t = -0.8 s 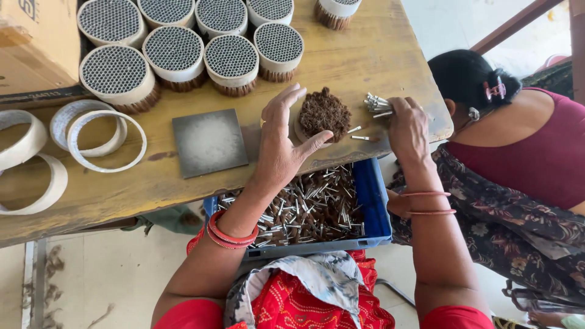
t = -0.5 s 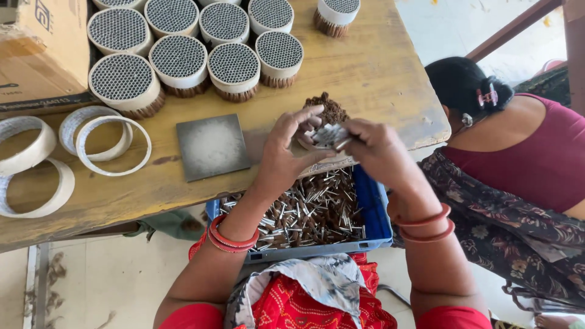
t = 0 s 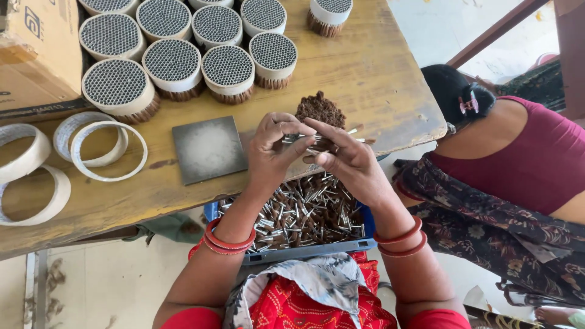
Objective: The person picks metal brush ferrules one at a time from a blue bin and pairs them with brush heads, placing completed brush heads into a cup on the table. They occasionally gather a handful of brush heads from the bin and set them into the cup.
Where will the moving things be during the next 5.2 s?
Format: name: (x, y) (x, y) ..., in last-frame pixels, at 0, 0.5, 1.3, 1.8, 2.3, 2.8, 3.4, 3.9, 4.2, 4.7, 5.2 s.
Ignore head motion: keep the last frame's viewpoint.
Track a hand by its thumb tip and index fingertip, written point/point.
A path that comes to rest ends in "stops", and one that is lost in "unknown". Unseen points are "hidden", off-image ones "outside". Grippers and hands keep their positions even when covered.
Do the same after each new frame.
tape-ring cup of brown brush heads: (320, 114) (319, 124) (328, 125) (333, 132) (326, 136) (323, 135) (313, 131) (319, 128) (311, 140) (317, 130) (323, 128)
left hand: (312, 141)/(308, 130) (330, 146)/(305, 97) (333, 147)/(318, 88) (339, 167)/(330, 95) (340, 170)/(322, 97) (340, 161)/(303, 87) (333, 157)/(292, 90) (334, 151)/(288, 85) (336, 158)/(284, 86) (334, 157)/(293, 92) (315, 220)/(322, 210)
right hand: (314, 159)/(308, 126) (367, 143)/(355, 132) (346, 157)/(327, 144) (344, 157)/(329, 148) (338, 155)/(326, 148) (313, 171)/(326, 93) (301, 169)/(311, 95) (324, 145)/(337, 84) (299, 182)/(303, 112) (361, 155)/(356, 132) (321, 241)/(325, 239)

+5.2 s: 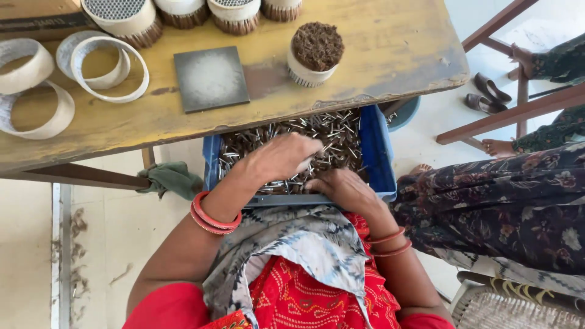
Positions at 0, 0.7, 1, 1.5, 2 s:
handful of ferrules with bristles: hidden hidden hidden (316, 123) (314, 142)
left hand: (308, 162)/(316, 152) (306, 169)/(304, 159) (321, 166)/(328, 153) (316, 124)/(323, 128) (320, 152)/(319, 133)
right hand: (313, 182)/(317, 182) (317, 215)/(319, 210) (297, 156)/(298, 148) (330, 128)/(327, 116) (318, 143)/(319, 132)

